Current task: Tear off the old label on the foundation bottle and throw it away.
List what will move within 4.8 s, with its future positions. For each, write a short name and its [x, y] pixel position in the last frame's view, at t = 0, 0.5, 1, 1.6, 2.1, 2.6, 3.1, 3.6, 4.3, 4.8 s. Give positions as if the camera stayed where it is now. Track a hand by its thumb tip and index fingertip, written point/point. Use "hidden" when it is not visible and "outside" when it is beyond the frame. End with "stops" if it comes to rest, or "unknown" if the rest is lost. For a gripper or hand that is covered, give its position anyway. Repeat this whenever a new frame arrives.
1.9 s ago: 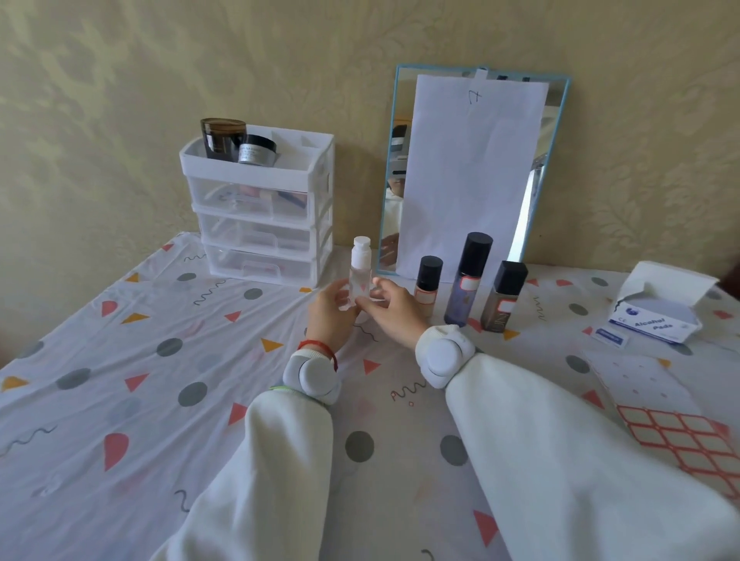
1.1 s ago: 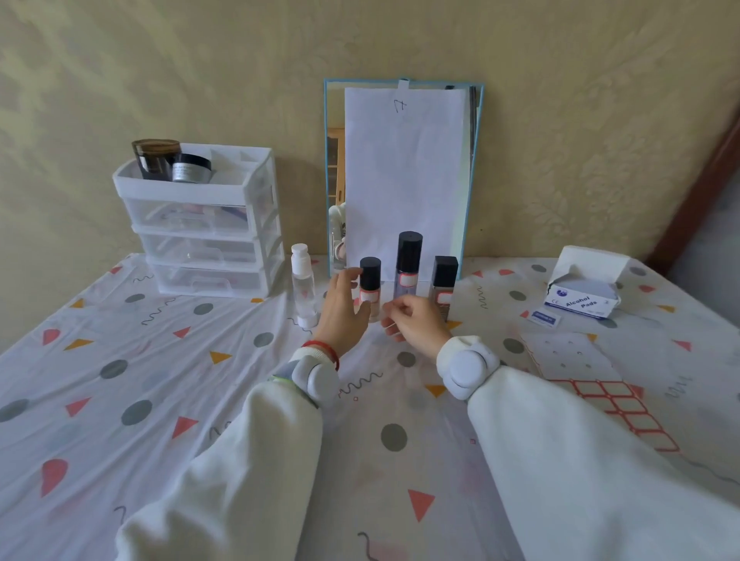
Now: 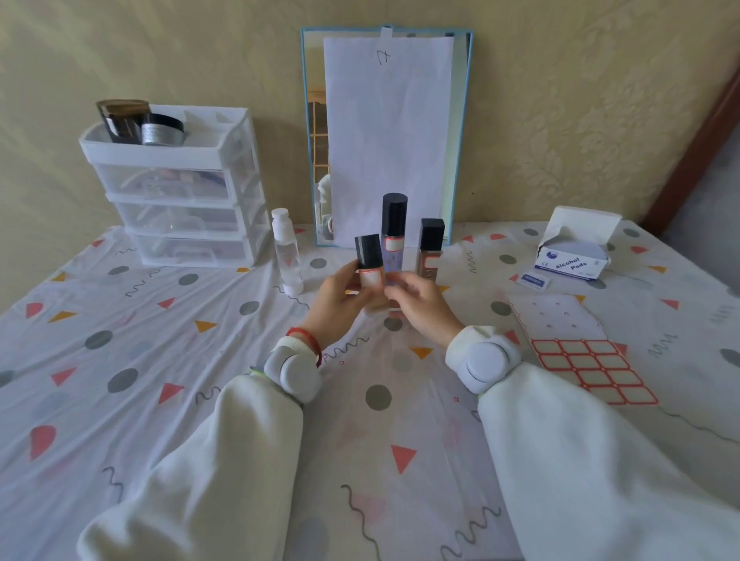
beige foundation bottle with black cap: [371, 271] [375, 283] stops
small white label with red border: [371, 279] [366, 289] [365, 294] [363, 295] [365, 293] [363, 293] [363, 294] [363, 298] [364, 290] [363, 299]
left hand: [376, 285]/[377, 271] [373, 283]/[375, 281] [367, 283]/[373, 282] [364, 289]/[377, 289] [365, 292]/[381, 289] [363, 292]/[380, 291] [361, 293]/[376, 295] [361, 294]/[370, 302] [367, 290]/[377, 292] [361, 290]/[377, 292]
right hand: [385, 286]/[377, 277] [367, 313]/[377, 287] [365, 318]/[375, 288] [365, 317]/[377, 288] [366, 317]/[379, 291] [365, 318]/[380, 292] [366, 318]/[379, 294] [365, 318]/[379, 294] [369, 311]/[381, 288] [365, 318]/[379, 280]

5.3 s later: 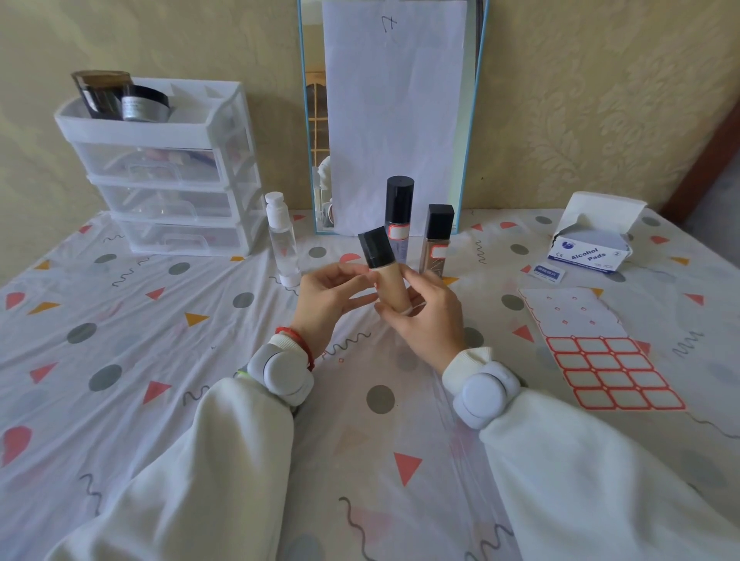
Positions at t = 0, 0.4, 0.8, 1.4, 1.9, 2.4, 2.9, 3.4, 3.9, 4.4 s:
left hand: [372, 279]/[374, 278] [368, 284]/[374, 287] [364, 286]/[370, 292] [363, 282]/[368, 286] [367, 288]/[372, 291] [367, 286]/[370, 291] [360, 282]/[367, 283] [368, 284]/[372, 286] [368, 283]/[367, 287] [361, 281]/[360, 288]
right hand: [374, 299]/[392, 261] [384, 303]/[398, 260] [376, 309]/[386, 266] [371, 302]/[386, 268] [372, 303]/[389, 265] [373, 301]/[391, 267] [371, 302]/[392, 271] [374, 298]/[389, 275] [376, 296]/[391, 275] [386, 291]/[386, 281]

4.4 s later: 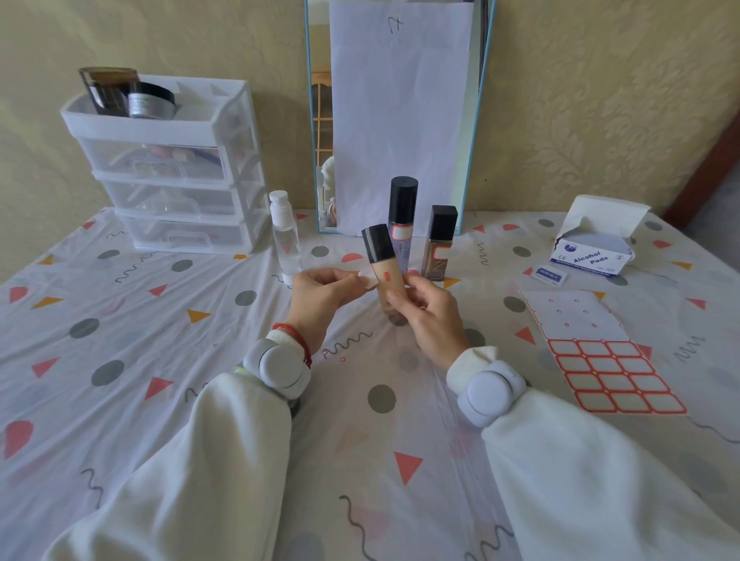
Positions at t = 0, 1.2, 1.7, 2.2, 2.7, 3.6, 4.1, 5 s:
beige foundation bottle with black cap: [386, 266] [389, 267] [383, 270] [390, 264] [392, 262] [356, 250] stops
small white label with red border: [373, 279] [373, 280] [372, 278] [374, 275] [367, 275] [335, 265] [335, 271] [376, 284]
left hand: [363, 281]/[362, 287] [366, 284]/[365, 289] [366, 283]/[364, 290] [367, 284]/[364, 291] [363, 281]/[353, 289] [332, 271]/[327, 278] [334, 274]/[335, 278] [373, 293]/[385, 284]
right hand: [389, 291]/[388, 281] [382, 290]/[388, 283] [391, 280]/[392, 270] [395, 281]/[397, 265] [399, 279]/[392, 273] [345, 273]/[362, 254] [348, 279]/[367, 259] [382, 277]/[374, 282]

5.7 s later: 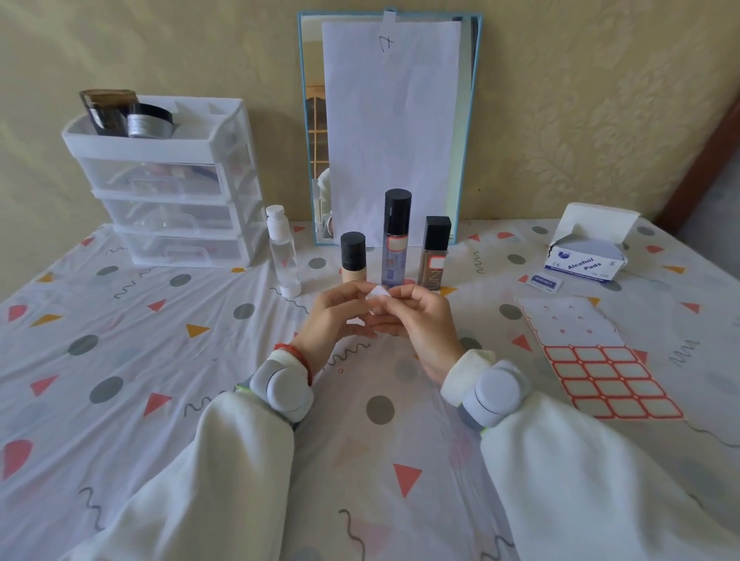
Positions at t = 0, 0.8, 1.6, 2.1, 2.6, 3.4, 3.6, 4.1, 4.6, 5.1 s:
left hand: [377, 302]/[388, 294] [376, 302]/[379, 302] [375, 303]/[375, 306] [372, 304]/[352, 304] [372, 301]/[369, 297] [371, 303]/[369, 295] [373, 305]/[368, 297] [374, 304]/[378, 298] [371, 309]/[377, 305] [373, 308]/[370, 302]

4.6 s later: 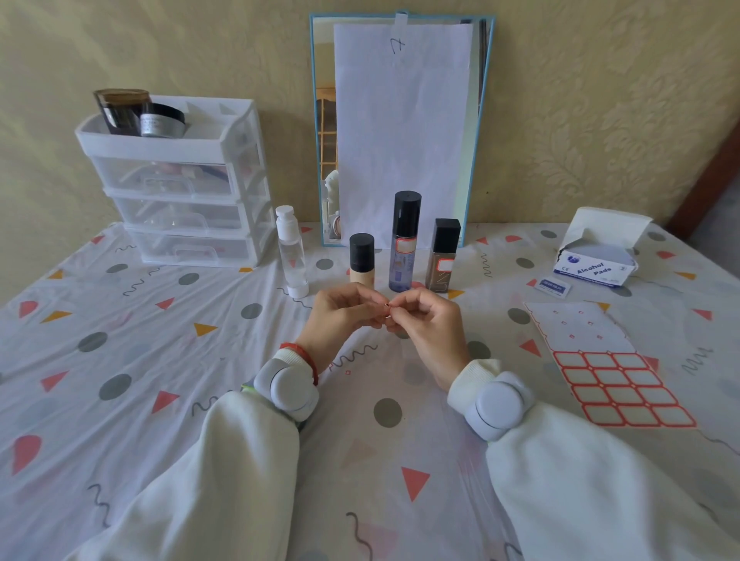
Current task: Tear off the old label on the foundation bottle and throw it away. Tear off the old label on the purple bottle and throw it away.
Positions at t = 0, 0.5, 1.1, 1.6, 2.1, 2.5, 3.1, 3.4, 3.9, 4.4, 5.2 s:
small white label with red border: [387, 309] [386, 309] [388, 303] [388, 300] [426, 299] [557, 343] outside outside outside hidden hidden
left hand: [379, 311]/[385, 307] [382, 310]/[379, 304] [384, 307]/[387, 302] [382, 302]/[386, 300] [421, 300]/[425, 301] [547, 345]/[554, 345] outside outside outside outside outside
right hand: [392, 311]/[390, 307] [392, 305]/[387, 305] [394, 303]/[385, 308] [394, 299]/[389, 300] [436, 303]/[428, 302] [563, 344]/[557, 347] outside outside outside outside outside

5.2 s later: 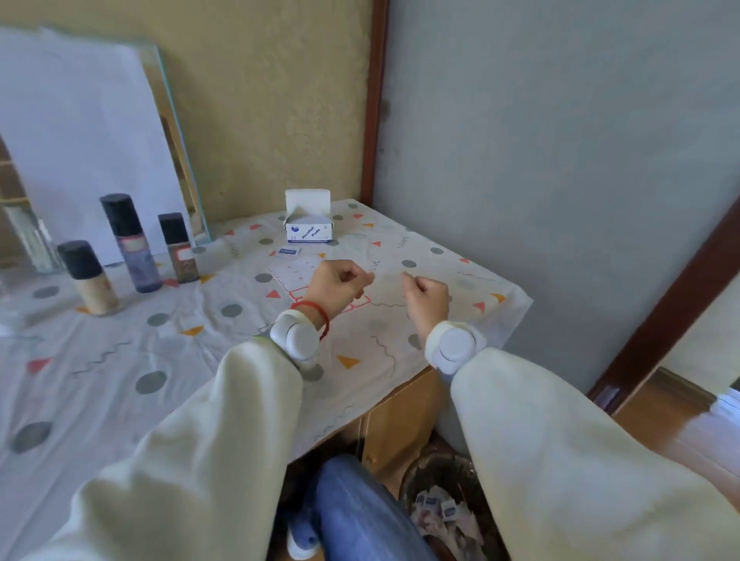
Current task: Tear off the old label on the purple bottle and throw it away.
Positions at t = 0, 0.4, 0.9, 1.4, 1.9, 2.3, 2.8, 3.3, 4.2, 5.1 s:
beige foundation bottle with black cap: [89, 279] [89, 279] [89, 279] [89, 279] [89, 279] [89, 279] [89, 279] [101, 281] [108, 277] [121, 280]
white alcohol wipe: hidden hidden hidden hidden hidden [128, 299] [104, 285] [93, 289] [98, 278] [97, 282]
left hand: [369, 277]/[366, 286] [237, 270]/[236, 279] [165, 302]/[165, 304] [180, 320]/[176, 319] [157, 301]/[154, 305] [120, 302]/[93, 300] [74, 287]/[53, 278] [90, 282]/[83, 274] [104, 291]/[111, 277] [125, 305]/[110, 283]
right hand: [403, 279]/[412, 299] [296, 263]/[308, 280] [250, 274]/[256, 290] [244, 281]/[252, 296] [161, 277]/[177, 289] [124, 307]/[124, 305] [100, 284]/[114, 294] [101, 283]/[105, 278] [91, 281]/[88, 284] [87, 284]/[95, 287]

